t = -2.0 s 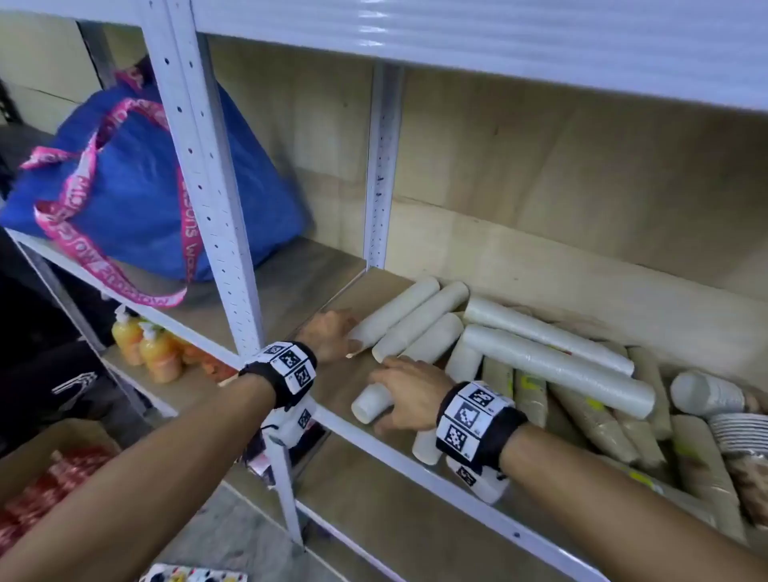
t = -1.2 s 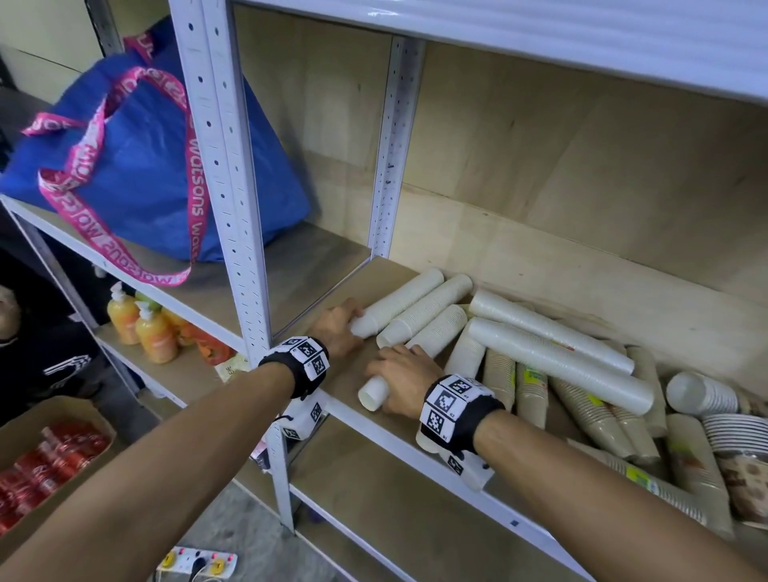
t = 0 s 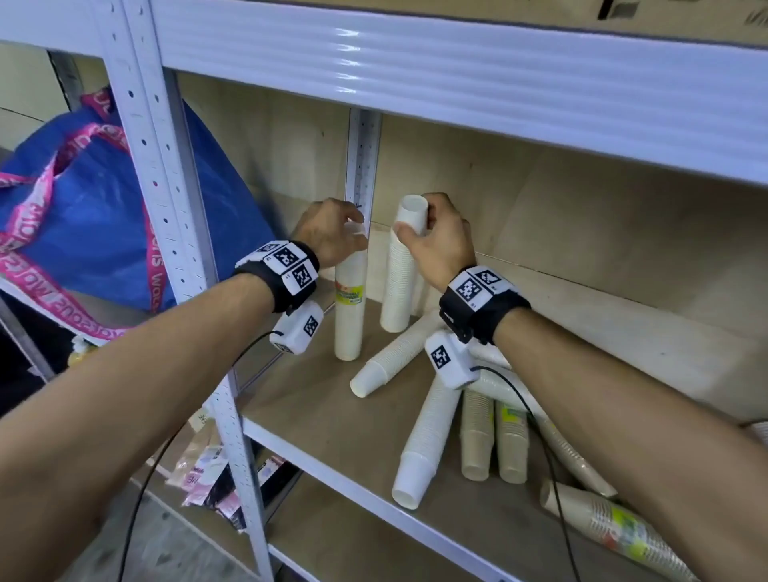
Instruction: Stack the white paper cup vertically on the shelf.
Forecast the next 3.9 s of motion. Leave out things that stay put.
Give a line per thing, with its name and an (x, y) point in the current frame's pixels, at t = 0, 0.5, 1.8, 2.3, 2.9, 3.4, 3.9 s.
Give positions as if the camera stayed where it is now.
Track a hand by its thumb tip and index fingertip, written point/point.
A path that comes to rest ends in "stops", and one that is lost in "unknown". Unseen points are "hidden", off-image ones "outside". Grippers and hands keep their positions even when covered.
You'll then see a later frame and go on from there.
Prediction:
white paper cup stack: (403, 265) (380, 285) (386, 288) stops
left hand: (364, 237)/(362, 219) (367, 224)/(360, 210) (371, 229)/(366, 213) (369, 230)/(366, 214) (369, 230)/(365, 214) (372, 241)/(365, 212) (370, 288)/(356, 226)
right hand: (398, 223)/(415, 206) (379, 239)/(393, 227) (384, 237)/(386, 215) (382, 232)/(394, 214) (385, 236)/(397, 214) (398, 255)/(418, 218) (435, 327)/(446, 290)

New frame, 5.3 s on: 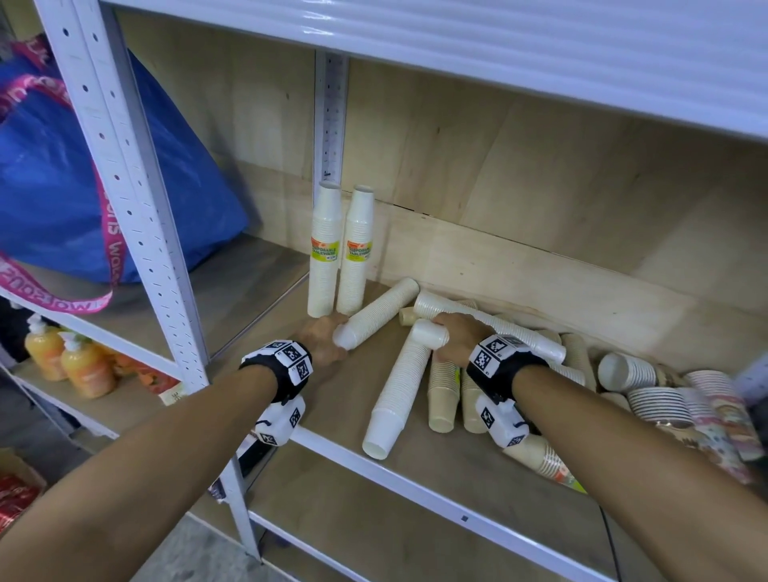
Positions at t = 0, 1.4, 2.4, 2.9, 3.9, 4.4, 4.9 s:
white paper cup stack: (377, 313) (312, 270) stops
white paper cup stack: (462, 346) (350, 263) (344, 275) (340, 272) stops
left hand: (346, 352)/(344, 314) (326, 206)/(327, 190) (330, 208)/(329, 192) (332, 208)/(322, 197) (327, 209)/(322, 197) (325, 207)/(319, 196) (332, 205)/(324, 184)
right hand: (437, 357)/(435, 330) (340, 229)/(362, 205) (344, 214)/(342, 195) (345, 213)/(341, 194) (350, 214)/(347, 194) stops

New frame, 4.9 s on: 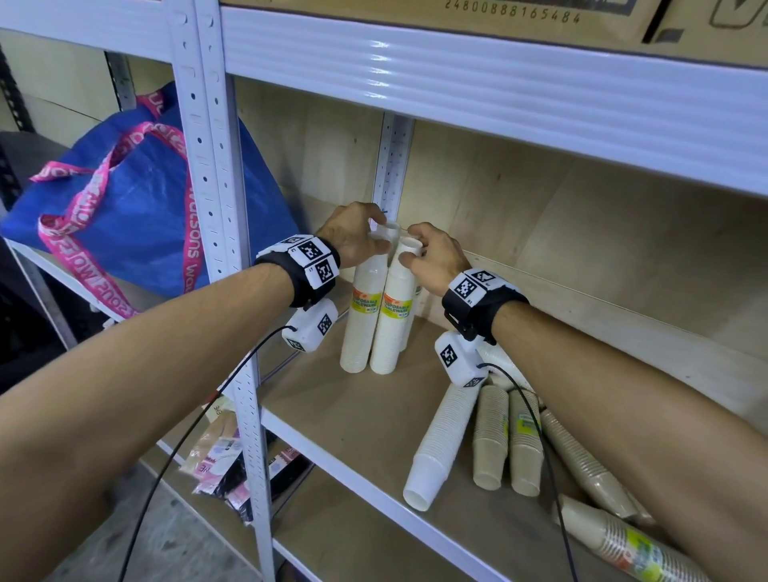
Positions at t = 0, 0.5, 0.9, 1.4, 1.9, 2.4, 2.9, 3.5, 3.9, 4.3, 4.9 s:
white paper cup stack: (443, 439) (443, 439) (443, 439) (451, 435) (449, 434) (443, 392) (444, 347) (380, 329) (360, 334) (357, 330) (354, 331)
white paper cup stack: (503, 366) (503, 366) (503, 366) (555, 385) (562, 391) (570, 376) (561, 339) (471, 356) (424, 355) (409, 351) (404, 354)
left hand: (393, 244)/(385, 224) (451, 261)/(440, 237) (467, 386)/(461, 352) (460, 475)/(443, 415) (451, 477)/(440, 413) (436, 407)/(431, 369) (445, 315)/(444, 299) (399, 280)/(401, 266) (378, 285)/(380, 269) (383, 278)/(383, 261) (378, 264)/(375, 249)
right hand: (405, 255)/(407, 234) (502, 264)/(510, 243) (555, 367)/(568, 339) (573, 419)/(579, 385) (579, 414)/(583, 388) (578, 380)/(587, 350) (543, 303)/(550, 277) (437, 286)/(437, 252) (400, 293)/(403, 263) (390, 287)/(388, 260) (390, 275)/(391, 253)

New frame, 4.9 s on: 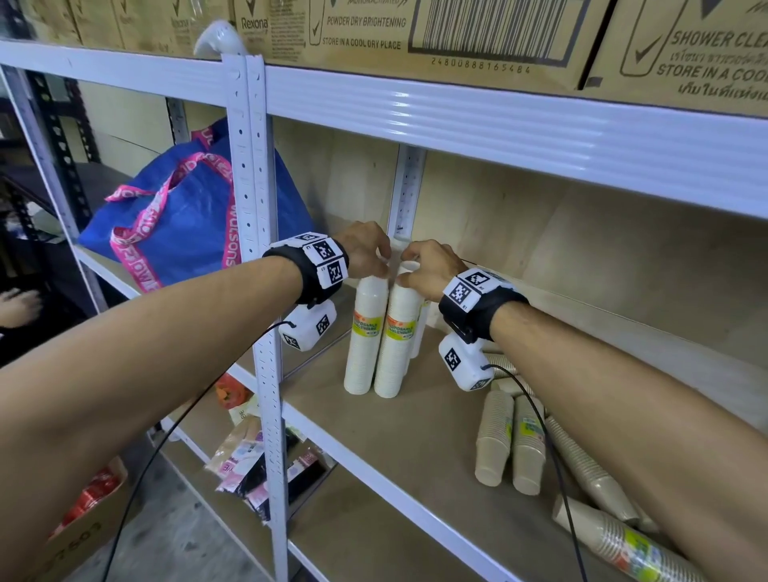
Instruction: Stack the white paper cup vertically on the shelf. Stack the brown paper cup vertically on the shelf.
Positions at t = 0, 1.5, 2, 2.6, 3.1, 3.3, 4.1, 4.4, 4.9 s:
white paper cup stack: (398, 331) (449, 325) stops
brown paper cup stack: (494, 437) (494, 437) (495, 437) (493, 427) (476, 413) (474, 411) (466, 387) (470, 381) (474, 391)
brown paper cup stack: (528, 443) (528, 443) (529, 444) (523, 440) (505, 434) (502, 432) (500, 394) (500, 395) (506, 401)
left hand: (389, 270)/(387, 258) (509, 360)/(506, 332) (510, 455)/(498, 403) (497, 466)/(491, 414) (455, 443)/(461, 398) (453, 440)/(458, 396) (464, 358)/(469, 344) (487, 348)/(491, 334) (503, 356)/(501, 344)
right hand: (399, 279)/(401, 261) (532, 369)/(534, 341) (542, 457)/(533, 407) (528, 482)/(518, 429) (490, 467)/(486, 431) (489, 468)/(485, 425) (489, 383)/(493, 358) (503, 370)/(510, 351) (514, 369)/(517, 345)

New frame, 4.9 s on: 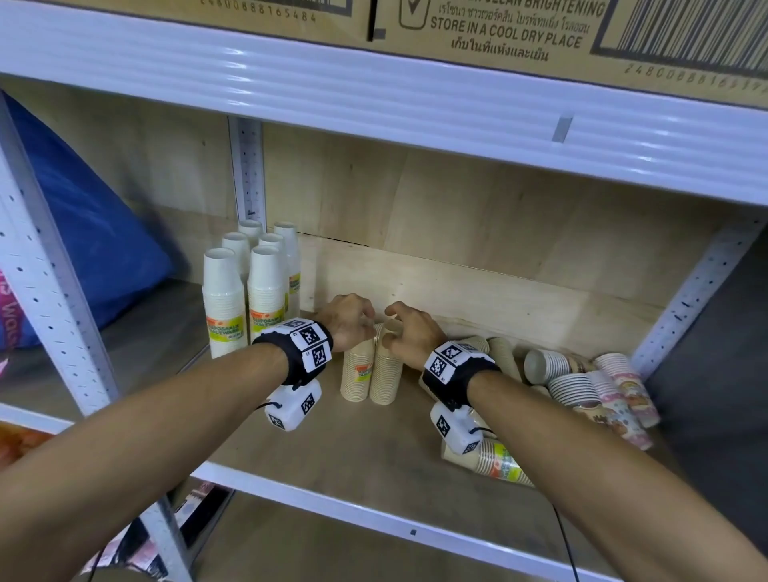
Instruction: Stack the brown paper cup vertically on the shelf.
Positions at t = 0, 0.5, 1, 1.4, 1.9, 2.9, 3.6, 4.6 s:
brown paper cup stack: (356, 366) (357, 366) (356, 365) (360, 365) (361, 368) (344, 340) (344, 330) (342, 305)
brown paper cup stack: (386, 367) (386, 367) (387, 367) (389, 368) (392, 370) (370, 346) (364, 324) (362, 303)
left hand: (376, 326)/(373, 314) (370, 328)/(372, 324) (372, 328)/(377, 319) (374, 332)/(379, 325) (379, 332)/(385, 319) (349, 303)/(351, 293) (335, 298)/(331, 291) (344, 275)/(355, 263)
right hand: (388, 336)/(387, 312) (384, 333)/(392, 329) (380, 326)/(390, 318) (384, 329)/(396, 329) (391, 335)/(397, 324) (369, 319)/(373, 311) (350, 302)/(354, 300) (375, 299)/(376, 285)

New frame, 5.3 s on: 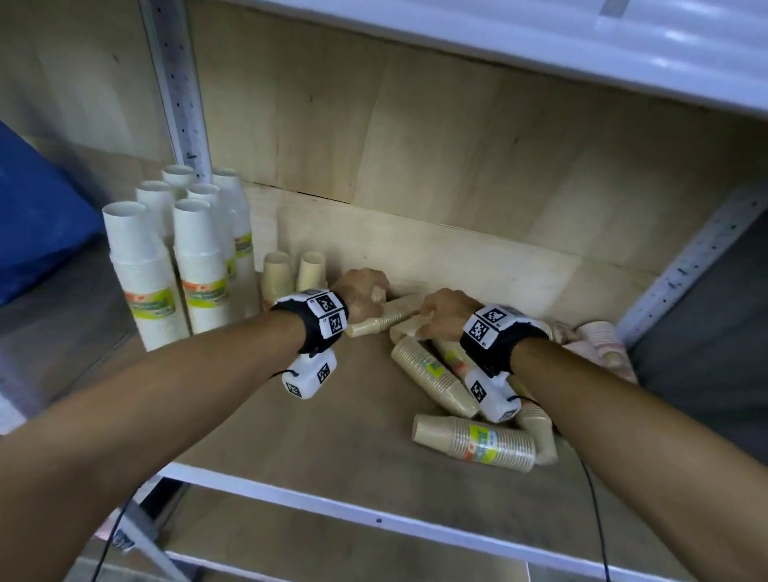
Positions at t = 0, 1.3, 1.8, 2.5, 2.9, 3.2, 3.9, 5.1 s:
brown paper cup stack: (410, 328) (388, 313) (365, 314) (357, 350) (357, 349) (358, 348) (361, 347) (274, 324)
brown paper cup stack: (433, 376) (428, 370) (413, 348) (392, 366) (392, 365) (391, 363) (393, 359) (309, 337)
left hand: (383, 308)/(384, 287) (374, 325)/(376, 301) (360, 297)/(372, 284) (372, 311)/(382, 294) (378, 310)/(373, 288) (379, 310)/(373, 292) (376, 310)/(386, 291) (288, 283)/(287, 281)
right hand: (418, 334)/(423, 312) (429, 385)/(428, 353) (411, 343)/(417, 315) (385, 323)/(396, 308) (391, 321)/(403, 308) (396, 319)/(399, 316) (396, 314)/(406, 306) (309, 293)/(315, 287)

